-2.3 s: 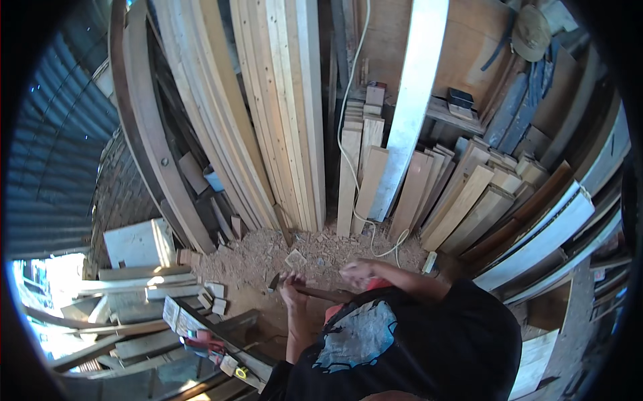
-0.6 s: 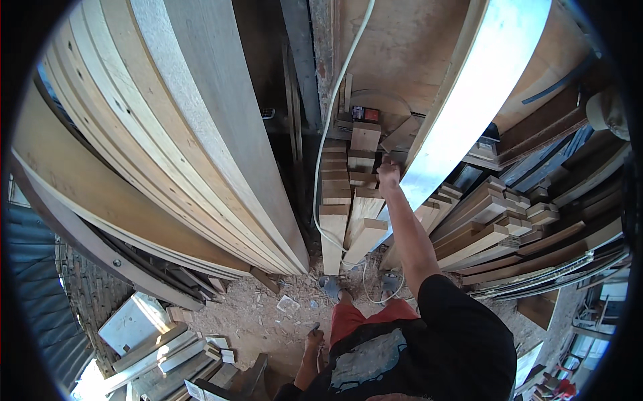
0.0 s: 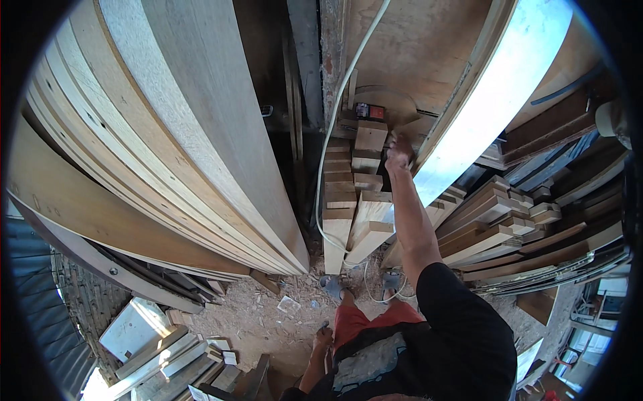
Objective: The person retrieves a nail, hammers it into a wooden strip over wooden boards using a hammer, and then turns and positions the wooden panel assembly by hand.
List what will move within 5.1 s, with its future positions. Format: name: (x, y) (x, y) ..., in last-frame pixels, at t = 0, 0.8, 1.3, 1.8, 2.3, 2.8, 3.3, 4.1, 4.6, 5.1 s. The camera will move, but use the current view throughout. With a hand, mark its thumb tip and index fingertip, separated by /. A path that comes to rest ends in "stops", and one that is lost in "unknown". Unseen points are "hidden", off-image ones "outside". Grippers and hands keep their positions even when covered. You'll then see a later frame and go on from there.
hammer with wooden handle: (325, 327) (327, 328) (321, 326) (324, 327) (325, 323) (323, 325) (356, 307) (427, 159) (423, 164) (441, 164)
left hand: (330, 328)/(330, 331) (332, 329)/(331, 334) (328, 327)/(328, 331) (330, 329)/(329, 333) (333, 325)/(333, 328) (330, 326)/(329, 330) (364, 304)/(355, 305) (439, 149)/(417, 138) (432, 154)/(408, 137) (442, 147)/(431, 144)
right hand: (402, 137)/(397, 136) (401, 138)/(397, 139) (402, 135)/(398, 134) (402, 142)/(402, 143) (379, 167)/(378, 163) (463, 186)/(464, 188) (462, 163)/(465, 153) (456, 166)/(458, 150) (456, 166)/(459, 150) (501, 145)/(502, 139)

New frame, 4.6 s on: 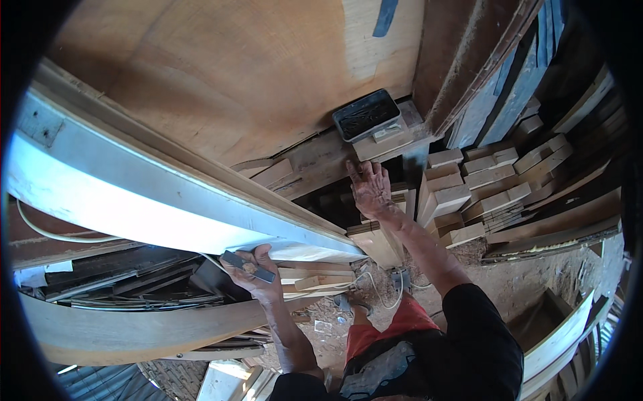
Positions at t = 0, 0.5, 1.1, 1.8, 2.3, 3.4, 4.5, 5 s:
hammer with wooden handle: (249, 268) (259, 266) (268, 258) (243, 222) (229, 247) (223, 252) (225, 246) (226, 235)
metal nail: hidden hidden hidden hidden hidden hidden (232, 238) (222, 269)
left hand: (254, 253)/(228, 248) (251, 247)/(241, 249) (277, 241)/(264, 239) (234, 255)/(214, 245) (244, 221)/(240, 215) (241, 225)/(236, 217) (236, 245)/(235, 235) (229, 272)/(227, 270)
right hand: (356, 184)/(351, 162) (393, 130)/(391, 118) (209, 235)/(211, 182) (240, 234)/(258, 228) (234, 238)/(248, 239) (229, 242)/(246, 239) (228, 240)/(239, 239) (223, 239)/(234, 236)

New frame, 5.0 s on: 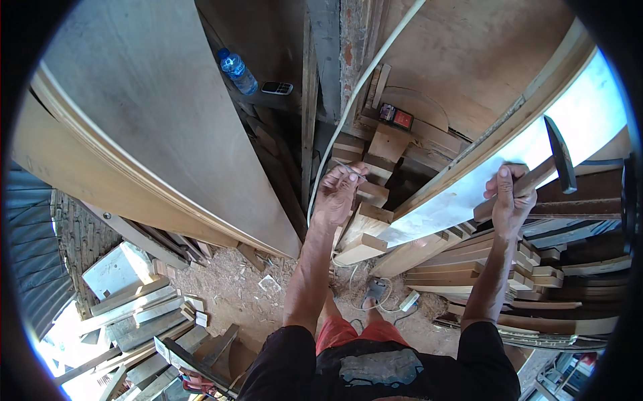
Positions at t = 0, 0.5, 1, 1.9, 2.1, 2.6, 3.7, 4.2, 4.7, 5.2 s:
hammer with wooden handle: (535, 176) (522, 149) (326, 294) (261, 372) (255, 383) outside outside outside outside outside
metal nail: (348, 166) (283, 294) (241, 385) outside outside outside outside stops
left hand: (355, 177)/(356, 173) (293, 298)/(272, 270) (240, 376)/(235, 372) outside outside outside outside stops
right hand: (504, 167)/(501, 172) (497, 151)/(493, 151) (332, 309)/(336, 304) (274, 371)/(271, 366) (263, 382)/(260, 378) outside outside outside outside outside

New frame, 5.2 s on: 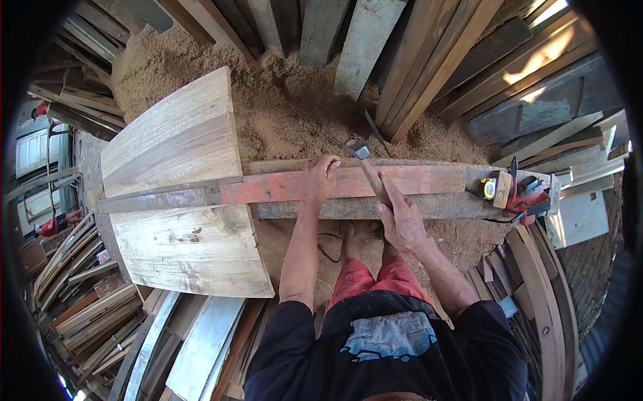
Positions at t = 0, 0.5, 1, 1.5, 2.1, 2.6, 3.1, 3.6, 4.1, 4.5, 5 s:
hammer with wooden handle: (373, 176) (378, 164) (358, 168) (361, 166) (362, 170) (361, 160) (358, 174) (368, 148) (427, 171) (428, 189) (367, 169)
left hand: (336, 162)/(333, 159) (334, 162)/(331, 159) (333, 164)/(332, 161) (334, 163)/(332, 160) (317, 158)/(313, 150) (315, 158)/(311, 157) (336, 163)/(333, 159) (337, 161)/(336, 159) (336, 163)/(336, 161) (335, 163)/(335, 160) (312, 161)/(305, 152)
right hand: (383, 205)/(385, 174) (374, 199)/(386, 190) (374, 193)/(373, 164) (375, 193)/(374, 166) (377, 203)/(382, 183) (376, 195)/(387, 189) (375, 198)/(387, 193) (384, 192)/(396, 186) (388, 202)/(394, 194) (384, 199)/(393, 189) (380, 201)/(389, 191)

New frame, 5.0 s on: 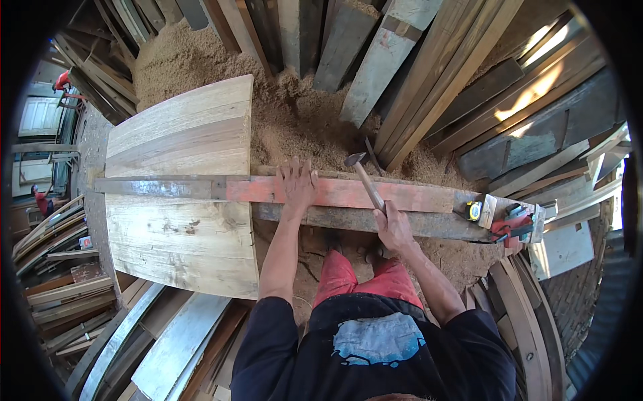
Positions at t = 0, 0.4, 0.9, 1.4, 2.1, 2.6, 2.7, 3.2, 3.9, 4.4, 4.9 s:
hammer with wooden handle: (367, 181) (360, 187) (369, 179) (368, 164) (369, 180) (369, 154) (378, 134) (386, 100) (368, 117) (424, 106) (404, 171)
right hand: (376, 210)/(384, 203) (374, 210)/(382, 203) (376, 204)/(385, 201) (379, 203)/(388, 200) (375, 205)/(385, 201) (386, 185)/(386, 166) (394, 167)/(390, 147) (398, 144)/(395, 127) (393, 157)/(390, 138) (406, 165)/(413, 142) (387, 198)/(396, 192)

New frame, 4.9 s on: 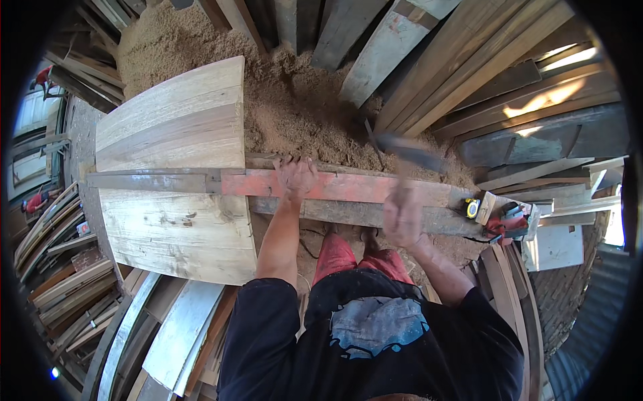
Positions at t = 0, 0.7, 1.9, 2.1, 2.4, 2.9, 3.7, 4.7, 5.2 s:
hammer with wooden handle: (406, 175) (392, 172) (443, 219) (464, 227) (454, 207) (455, 216) (527, 243) hidden hidden
left hand: (308, 162)/(305, 161) (308, 161)/(304, 161) (334, 200)/(341, 171) (332, 201)/(339, 169) (370, 204)/(375, 170) (382, 205)/(382, 170) (375, 185)/(370, 163) (379, 175)/(370, 166) (387, 176)/(378, 167)
right hand: (386, 203)/(395, 195) (382, 215)/(391, 205) (429, 241)/(426, 244) (451, 241)/(451, 245) (450, 229)/(452, 229) (446, 233)/(447, 237) (517, 248)/(516, 250) (403, 168)/(406, 166) (374, 152)/(380, 149)

